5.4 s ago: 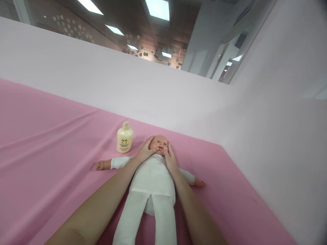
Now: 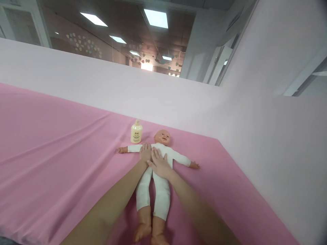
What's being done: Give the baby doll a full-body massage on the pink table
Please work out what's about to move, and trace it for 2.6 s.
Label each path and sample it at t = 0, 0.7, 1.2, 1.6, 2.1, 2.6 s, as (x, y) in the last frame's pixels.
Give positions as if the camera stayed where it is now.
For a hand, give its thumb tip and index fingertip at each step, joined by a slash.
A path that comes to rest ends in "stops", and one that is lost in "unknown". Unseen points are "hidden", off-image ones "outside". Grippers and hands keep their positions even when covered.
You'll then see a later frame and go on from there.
left hand: (154, 150)/(151, 145) (153, 151)/(150, 144) (149, 149)/(145, 145) (145, 148)/(139, 145) (143, 151)/(139, 144) (143, 151)/(139, 144)
right hand: (148, 160)/(152, 149) (151, 149)/(152, 145) (170, 155)/(175, 154) (169, 152)/(175, 153) (131, 190)/(131, 176) (154, 171)/(151, 160)

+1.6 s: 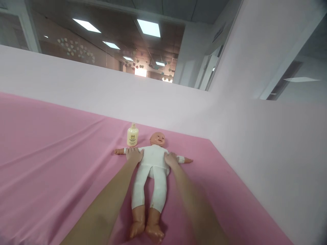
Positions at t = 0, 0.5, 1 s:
right hand: (165, 153)/(170, 153) (131, 187)/(130, 174) (151, 169)/(149, 160)

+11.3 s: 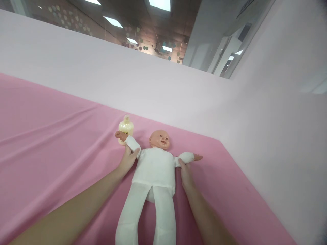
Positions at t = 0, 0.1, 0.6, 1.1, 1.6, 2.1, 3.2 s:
left hand: (139, 148)/(136, 140) (139, 148)/(135, 140) (139, 157)/(148, 146) (139, 148)/(137, 142) (141, 155)/(146, 144) (140, 151)/(141, 143) (141, 153)/(146, 145)
right hand: (179, 159)/(181, 154) (180, 159)/(183, 154) (174, 164)/(173, 154) (180, 159)/(182, 155) (175, 162)/(175, 153) (178, 160)/(178, 153) (176, 160)/(176, 153)

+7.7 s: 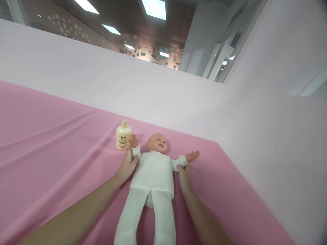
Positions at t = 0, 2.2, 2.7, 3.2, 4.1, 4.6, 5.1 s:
left hand: (138, 155)/(136, 144) (131, 152)/(128, 146) (140, 158)/(144, 147) (134, 152)/(133, 146) (139, 152)/(139, 144) (139, 153)/(141, 152) (138, 163)/(139, 159)

